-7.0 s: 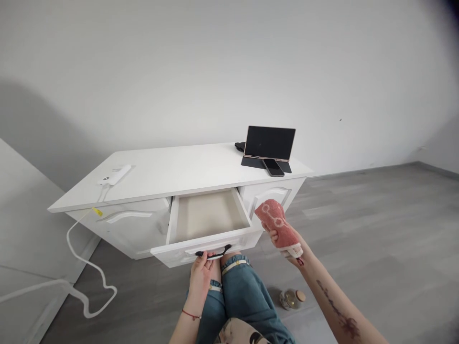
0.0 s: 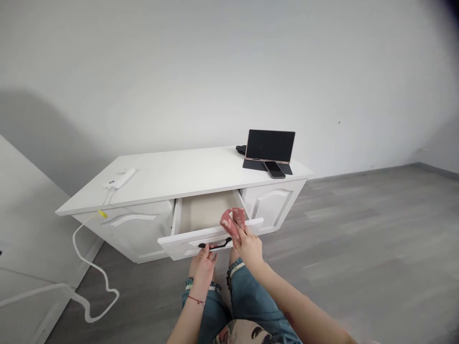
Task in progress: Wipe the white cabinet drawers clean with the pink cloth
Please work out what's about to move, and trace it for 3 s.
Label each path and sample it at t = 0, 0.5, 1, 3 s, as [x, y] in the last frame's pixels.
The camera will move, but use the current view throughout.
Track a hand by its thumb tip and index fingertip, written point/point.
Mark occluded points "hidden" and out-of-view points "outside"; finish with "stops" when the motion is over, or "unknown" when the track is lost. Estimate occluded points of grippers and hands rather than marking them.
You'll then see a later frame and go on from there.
pink patterned cloth: [232, 223] [170, 237] [196, 246] [178, 261]
right hand: [235, 236]/[233, 222] [186, 249]/[179, 240] [201, 253]/[201, 250] [180, 256]/[183, 254]

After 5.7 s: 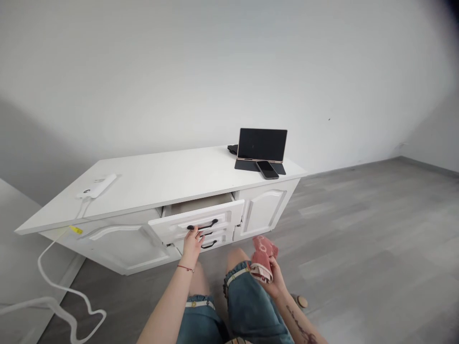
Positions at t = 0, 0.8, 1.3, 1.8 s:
pink patterned cloth: [263, 258] [257, 265] [253, 269] [265, 274]
white drawer with black handle: [199, 220] [198, 210] stops
left hand: [197, 227]/[195, 229] [196, 218]/[196, 219] [203, 233]/[200, 232] [206, 246]/[202, 247]

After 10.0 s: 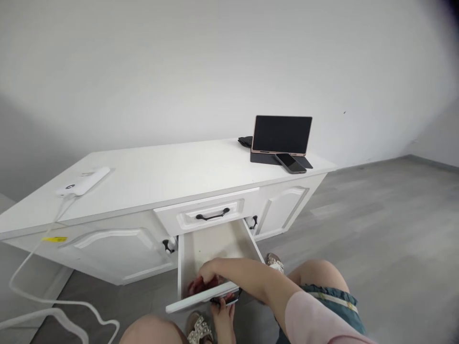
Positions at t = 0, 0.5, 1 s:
pink patterned cloth: hidden [191, 295] [227, 297]

